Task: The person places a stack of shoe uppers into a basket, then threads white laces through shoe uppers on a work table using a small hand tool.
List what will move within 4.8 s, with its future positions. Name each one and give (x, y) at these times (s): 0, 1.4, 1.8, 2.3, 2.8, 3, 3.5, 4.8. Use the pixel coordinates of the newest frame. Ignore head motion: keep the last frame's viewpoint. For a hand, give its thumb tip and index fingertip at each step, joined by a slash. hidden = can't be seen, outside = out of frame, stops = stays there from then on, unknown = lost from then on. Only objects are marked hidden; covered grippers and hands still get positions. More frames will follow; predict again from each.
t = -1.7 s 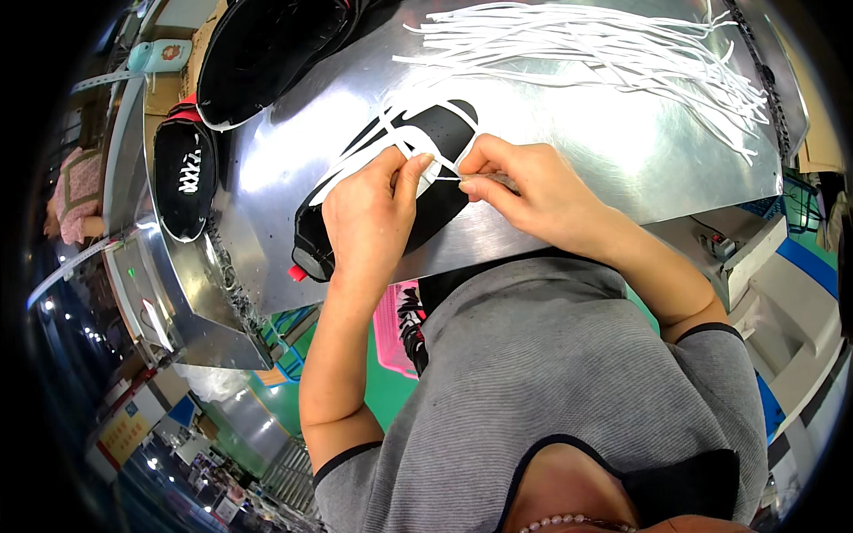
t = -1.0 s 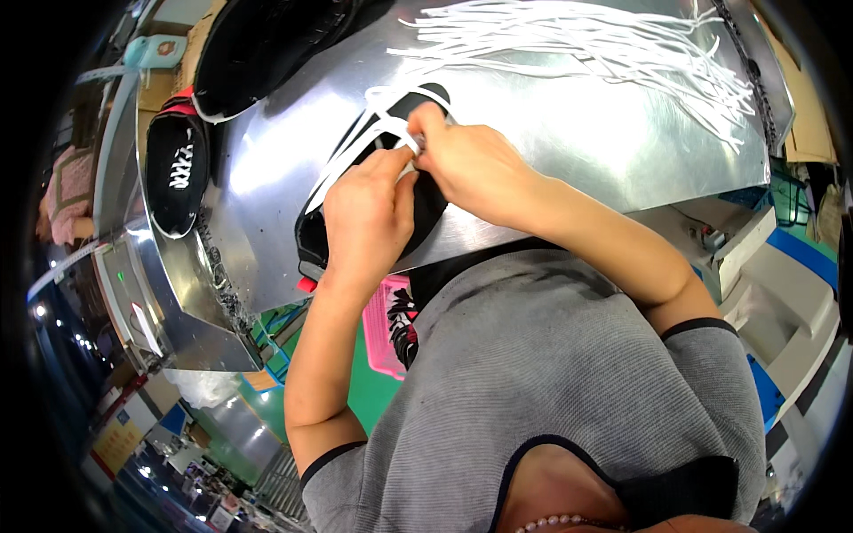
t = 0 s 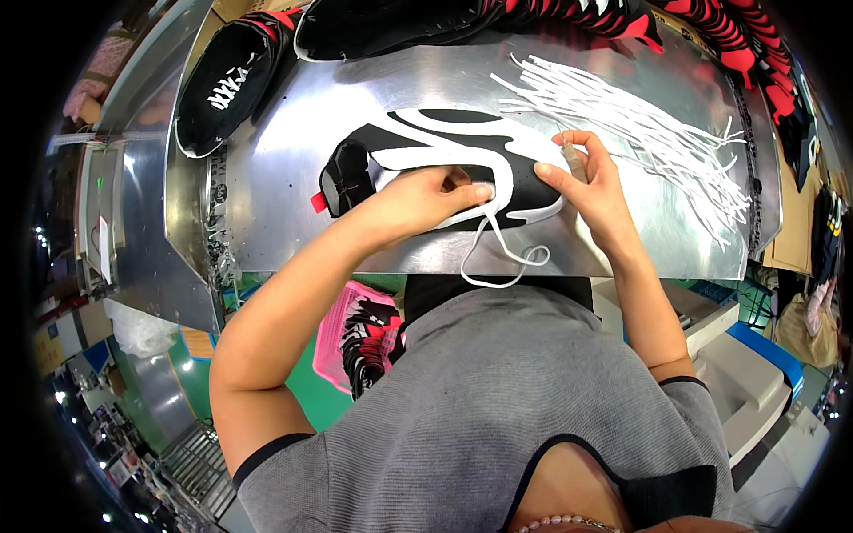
black and white shoe upper: (446, 167) (498, 172) (491, 159) (525, 151) (503, 160) (503, 166) (506, 178) (479, 197)
white shoelace: (496, 247) (317, 181) (563, 220) (551, 164) (533, 192) (534, 197) (543, 201) (514, 181)
small lacing hook tool: (576, 160) (621, 169) (600, 165) (580, 146) (545, 151) (544, 156) (539, 160) hidden
left hand: (486, 196)/(466, 204) (174, 211)/(174, 217) (467, 192)/(471, 190) (541, 133)/(532, 123) (522, 137)/(513, 159) (519, 147)/(512, 155) (513, 165)/(508, 168) (421, 240)/(411, 235)
right hand: (537, 168)/(552, 141) (597, 167)/(599, 153) (572, 165)/(591, 152) (553, 145)/(549, 138) (530, 150)/(541, 128) (529, 159)/(543, 134) (547, 169)/(551, 166) (526, 135)/(529, 121)

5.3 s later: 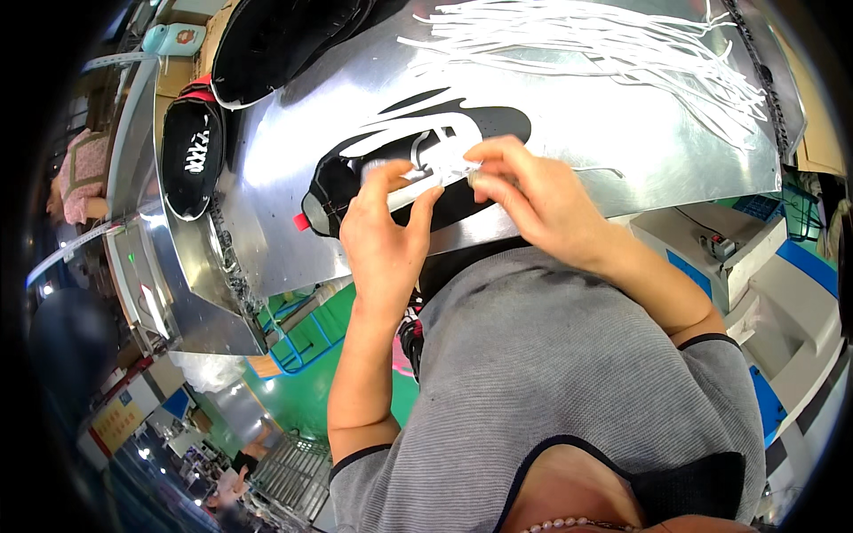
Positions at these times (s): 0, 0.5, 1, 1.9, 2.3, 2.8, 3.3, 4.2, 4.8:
black and white shoe upper: (420, 167) (414, 166) (428, 173) (424, 187) (428, 178) (423, 178) (450, 173) (416, 159) (372, 133)
white shoelace: (446, 160) (436, 155) (423, 185) (455, 191) (450, 194) (437, 194) (472, 183) (437, 141) (394, 141)
small lacing hook tool: (480, 173) (467, 188) (445, 184) (447, 138) (441, 168) (472, 153) (503, 139) (493, 168) (497, 142)
left hand: (426, 191)/(409, 184) (444, 200)/(431, 184) (444, 214)/(440, 212) (429, 174)/(394, 161) (427, 183)/(395, 167) (413, 185)/(392, 161) (412, 176)/(397, 144) (448, 183)/(433, 180) (384, 174)/(370, 176)
right hand: (483, 179)/(477, 154) (464, 191)/(471, 174) (457, 187)/(451, 176) (428, 158)/(426, 145) (451, 172)/(456, 158) (435, 174)/(441, 151) (502, 167)/(512, 143) (474, 181)/(484, 165) (463, 242)/(463, 222)

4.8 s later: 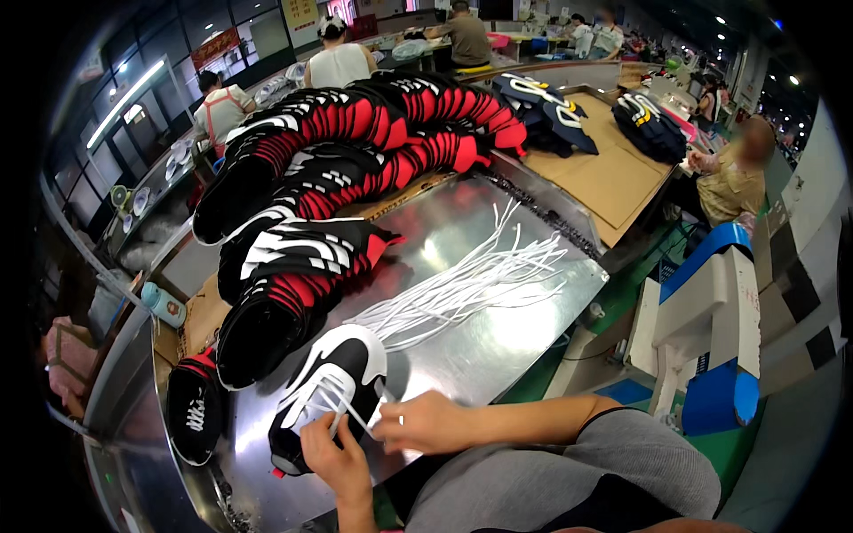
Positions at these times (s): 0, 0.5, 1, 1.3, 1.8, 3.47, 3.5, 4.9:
black and white shoe upper: (328, 397) (322, 379) (354, 409) (355, 408) (357, 409) (355, 416) (358, 416) (363, 419)
white shoelace: (340, 400) (347, 373) (371, 392) (368, 382) (367, 390) (375, 401) (367, 403) (382, 412)
small lacing hook tool: (392, 388) (385, 372) (400, 399) (384, 378) (403, 405) hidden hidden (373, 399)
left hand: (339, 418)/(332, 419) (356, 399)/(350, 398) (368, 415)/(360, 404) (377, 416)/(366, 405) (379, 413)/(363, 411) (386, 428)/(377, 427) (385, 428)/(376, 427) (367, 412)/(344, 403)
right hand: (394, 446)/(389, 434) (369, 385)/(373, 382) (391, 411)/(391, 406) (374, 387)/(373, 377) (396, 405)/(400, 397) (362, 366)/(360, 360) (359, 333)/(354, 320) (381, 399)/(384, 392)

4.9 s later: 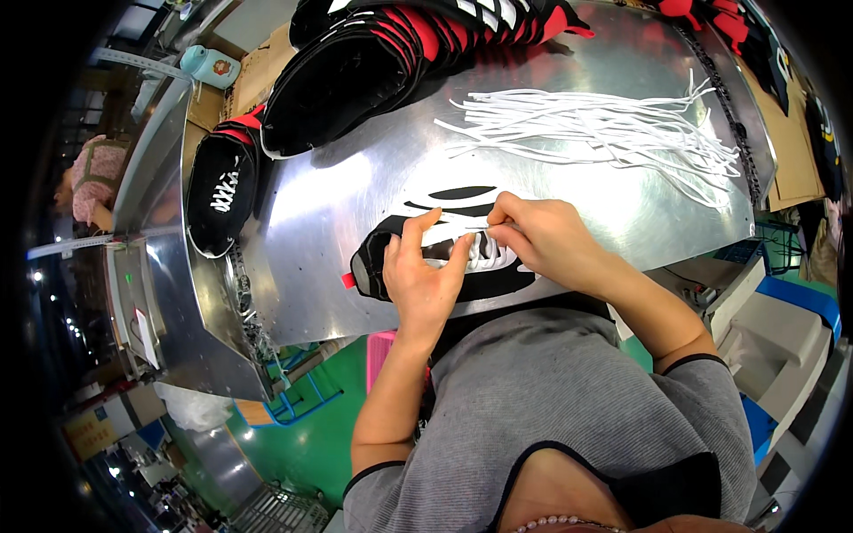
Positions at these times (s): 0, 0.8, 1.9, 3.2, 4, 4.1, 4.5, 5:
black and white shoe upper: (453, 247) (462, 280) (446, 230) (450, 231) (469, 222) (470, 224) (480, 229) (491, 285)
white shoelace: (488, 251) (484, 270) (452, 236) (469, 217) (493, 221) (493, 224) (499, 229) (503, 288)
small lacing hook tool: (482, 228) (489, 206) hidden (501, 256) (516, 173) (516, 173) (521, 164) hidden
left hand: (461, 239)/(434, 216) (456, 228)/(430, 200) (428, 199)/(426, 180) (461, 252)/(442, 241) (475, 269)/(470, 252) (471, 281)/(459, 272) (473, 269)/(460, 253) (454, 305)/(456, 293)
right hand: (494, 231)/(501, 223) (484, 221)/(486, 204) (458, 310)/(448, 301) (492, 260)/(501, 252) (497, 179)/(498, 170) (497, 175)/(499, 165) (503, 171)/(500, 165) (549, 221)/(538, 231)

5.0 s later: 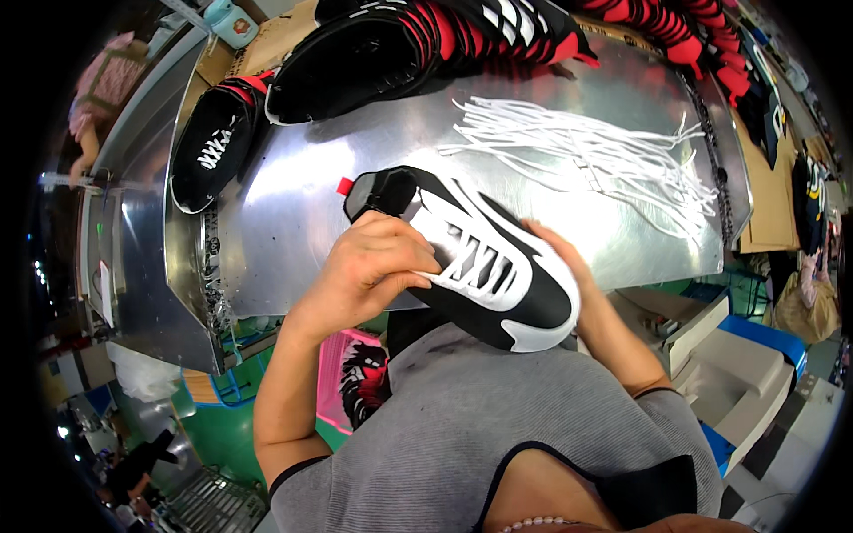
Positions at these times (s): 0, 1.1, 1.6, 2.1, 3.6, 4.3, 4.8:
black and white shoe upper: (467, 260) (495, 223) (335, 233) (249, 124) (233, 129) stops
white shoelace: (477, 264) (517, 245) (380, 234) (248, 125) (231, 131) stops
small lacing hook tool: hidden hidden (464, 243) hidden (635, 176) (521, 202) (473, 216)
white shoelace: hidden hidden hidden hidden (541, 257) (442, 249) (440, 261)
left hand: (424, 282)/(428, 270) (455, 275)/(461, 226) (317, 265)/(305, 221) (267, 133)/(263, 106) (364, 230)/(348, 218) (407, 189)/(424, 194) (429, 209)/(450, 224)
right hand: (525, 222)/(513, 230) (475, 247)/(465, 253) (473, 255)/(465, 261) (499, 145)/(500, 129) (596, 193)/(572, 196) (450, 182)/(440, 178) (447, 220)/(447, 229)

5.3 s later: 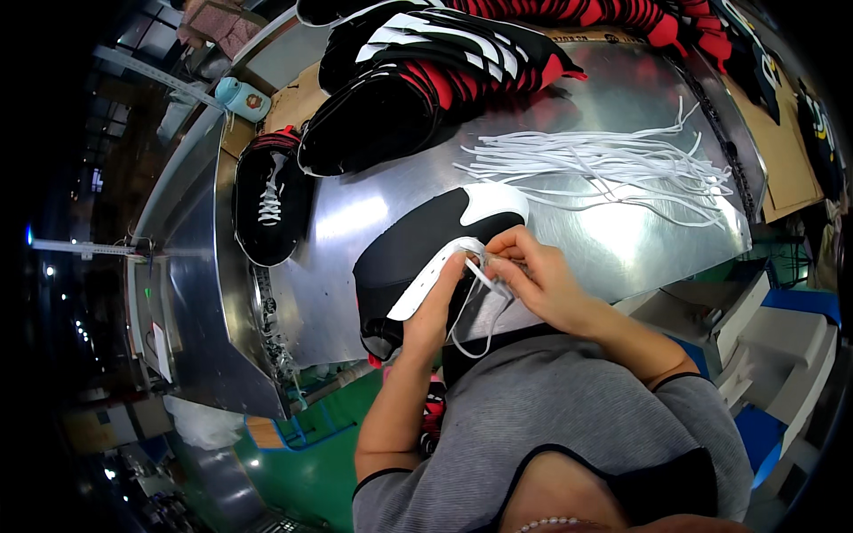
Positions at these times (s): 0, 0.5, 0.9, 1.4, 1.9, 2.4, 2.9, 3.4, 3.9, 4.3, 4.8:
small lacing hook tool: (504, 264) (515, 227) (522, 200) (520, 213) (541, 331) (518, 257) (489, 231) (487, 272) (509, 255) (528, 241) (538, 241)
black and white shoe upper: (433, 266) (440, 305) (419, 278) (414, 263) (359, 222) (435, 272) (432, 270) (438, 269) (424, 283) (432, 286) (441, 283)
white shoelace: (480, 300) (488, 333) (462, 306) (449, 282) (443, 252) (499, 273) (475, 248) (475, 236) (498, 291) (494, 324) (487, 318)
left hand: (456, 258)/(467, 255) (473, 275)/(473, 258) (444, 273)/(459, 270) (439, 292)/(427, 286) (369, 256)/(358, 245) (450, 292)/(441, 279) (471, 268)/(459, 271) (466, 272)/(455, 277) (450, 298)/(454, 285) (453, 301)/(459, 306) (458, 290)/(458, 288)
right hand: (492, 265)/(494, 256) (484, 258)/(487, 246) (505, 246)/(506, 208) (486, 229)/(489, 226) (532, 345)/(539, 338) (495, 272)/(493, 262) (479, 235)/(482, 224) (496, 278)/(503, 272) (548, 261)/(545, 250) (498, 268)/(511, 228) (507, 258)/(518, 235)

